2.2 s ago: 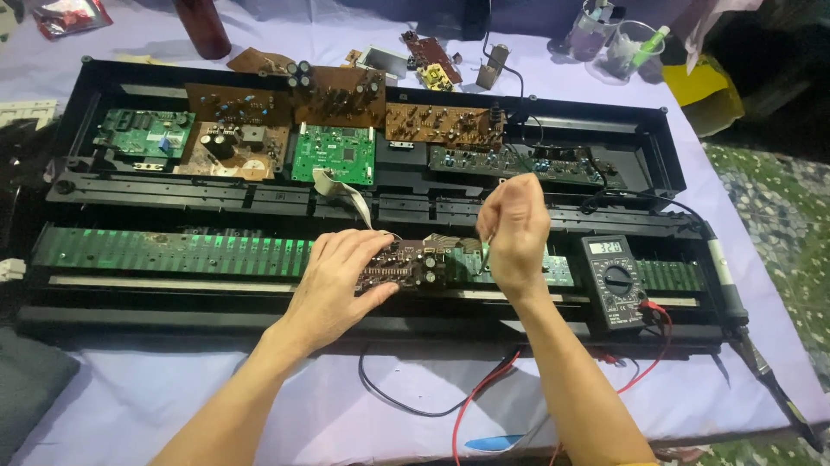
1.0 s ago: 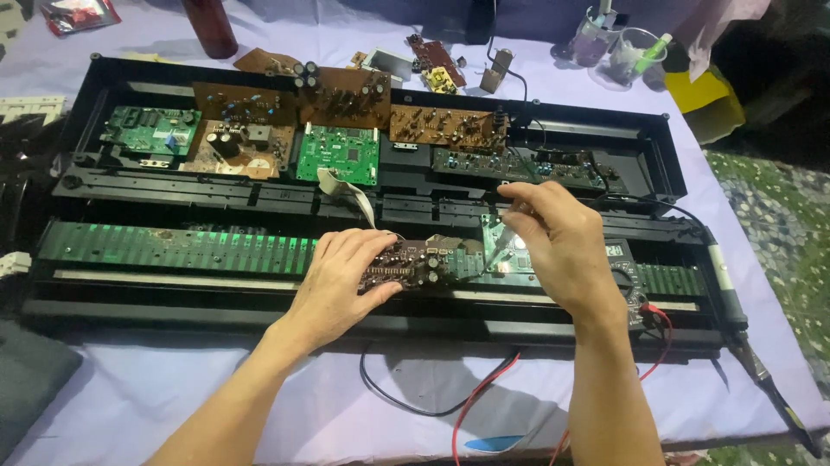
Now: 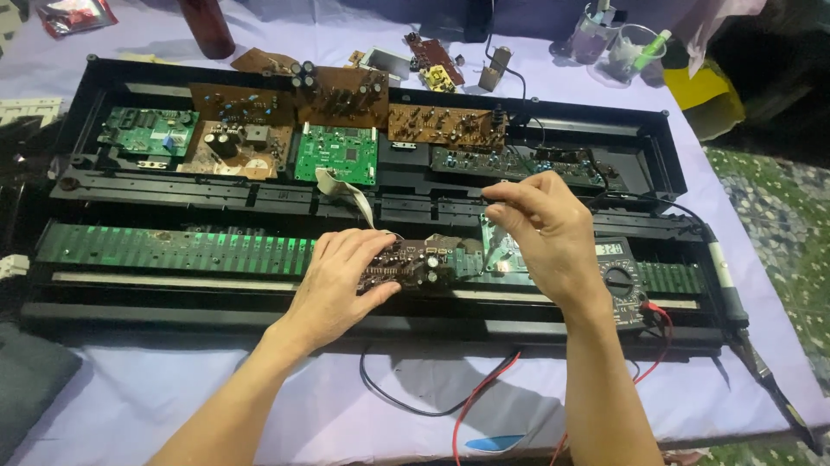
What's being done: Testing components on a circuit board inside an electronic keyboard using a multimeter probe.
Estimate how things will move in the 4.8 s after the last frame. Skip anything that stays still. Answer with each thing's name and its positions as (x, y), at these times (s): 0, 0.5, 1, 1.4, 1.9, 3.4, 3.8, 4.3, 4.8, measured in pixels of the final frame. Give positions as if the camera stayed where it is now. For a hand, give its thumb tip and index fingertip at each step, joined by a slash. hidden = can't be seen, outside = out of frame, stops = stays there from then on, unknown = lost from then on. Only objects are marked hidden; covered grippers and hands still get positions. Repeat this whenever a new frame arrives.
right hand: (494, 205)/(487, 190) (509, 215)/(485, 200) (518, 223)/(483, 208) (505, 228)/(495, 180) (511, 226)/(492, 188) (505, 209)/(493, 197) (522, 225)/(500, 195) (523, 219)/(500, 200) (522, 254)/(484, 246)

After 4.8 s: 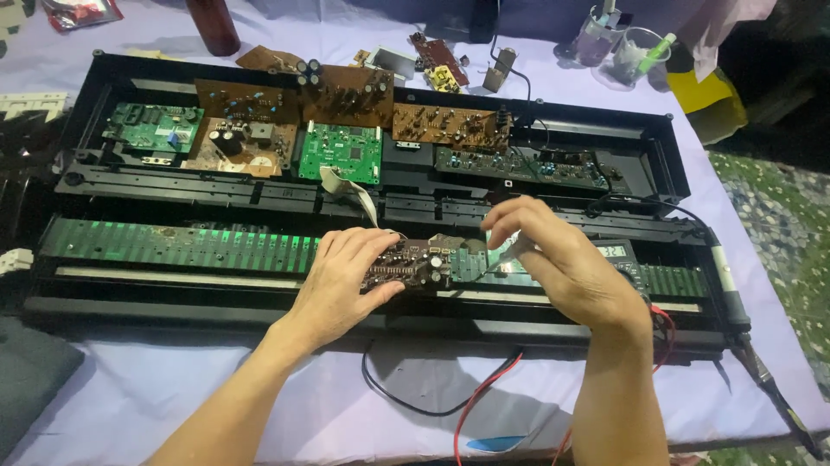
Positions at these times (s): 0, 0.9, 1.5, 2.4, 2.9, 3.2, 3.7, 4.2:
right hand: (527, 255)/(489, 247) (503, 215)/(507, 206) (503, 214)/(510, 207) (507, 220)/(514, 219) (522, 233)/(498, 213) (513, 216)/(509, 204) (499, 214)/(505, 215) (514, 229)/(502, 218)

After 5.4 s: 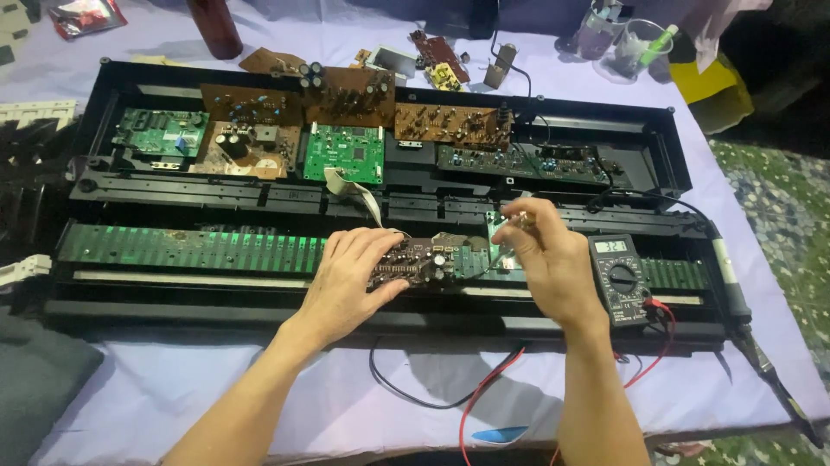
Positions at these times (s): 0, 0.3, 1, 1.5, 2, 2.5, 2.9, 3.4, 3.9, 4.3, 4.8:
thin metal screwdriver: (507, 246) (511, 250) (510, 249) (536, 226) (511, 247) (561, 224) (590, 242) (583, 237) (582, 237) (575, 237) (563, 256)
right hand: (508, 228)/(503, 213) (518, 248)/(495, 229) (513, 235)/(510, 227) (566, 195)/(561, 192) (516, 224)/(511, 196) (592, 188)/(576, 181) (627, 200)/(606, 202) (607, 202)/(594, 205) (606, 204)/(592, 205) (590, 209)/(583, 196) (621, 207)/(588, 236)

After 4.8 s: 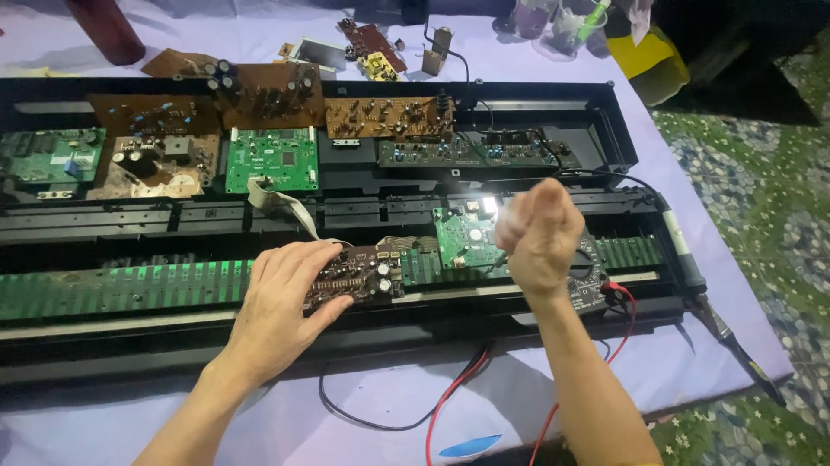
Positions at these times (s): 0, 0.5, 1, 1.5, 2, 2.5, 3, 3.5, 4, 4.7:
thin metal screwdriver: (506, 252) (519, 238) (511, 243) (515, 232) (510, 232) (514, 228) (518, 232) (523, 229) (512, 238) (515, 243)
right hand: (559, 194)/(531, 227) (565, 190)/(516, 208) (568, 180)/(523, 202) (514, 203)/(522, 183) (509, 201)/(517, 179) (529, 211)/(516, 182) (521, 203)/(530, 190) (530, 200)/(541, 180) (523, 218)/(512, 196) (533, 231)/(520, 208)

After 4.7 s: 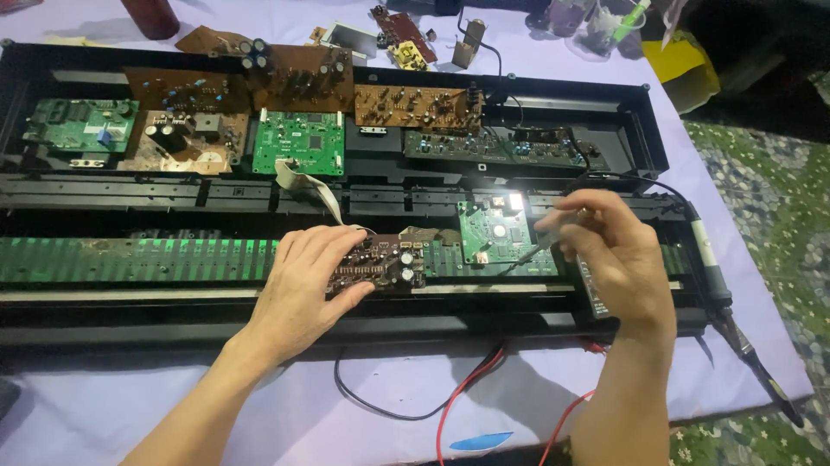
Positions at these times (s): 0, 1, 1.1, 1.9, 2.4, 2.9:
thin metal screwdriver: (546, 241) (550, 235) (550, 237) (517, 222) (470, 223) (468, 221)
right hand: (566, 230)/(555, 205) (568, 201)/(564, 201) (569, 201)/(565, 204) (531, 187)/(530, 181) (492, 197)/(494, 190) (488, 197)/(489, 189)

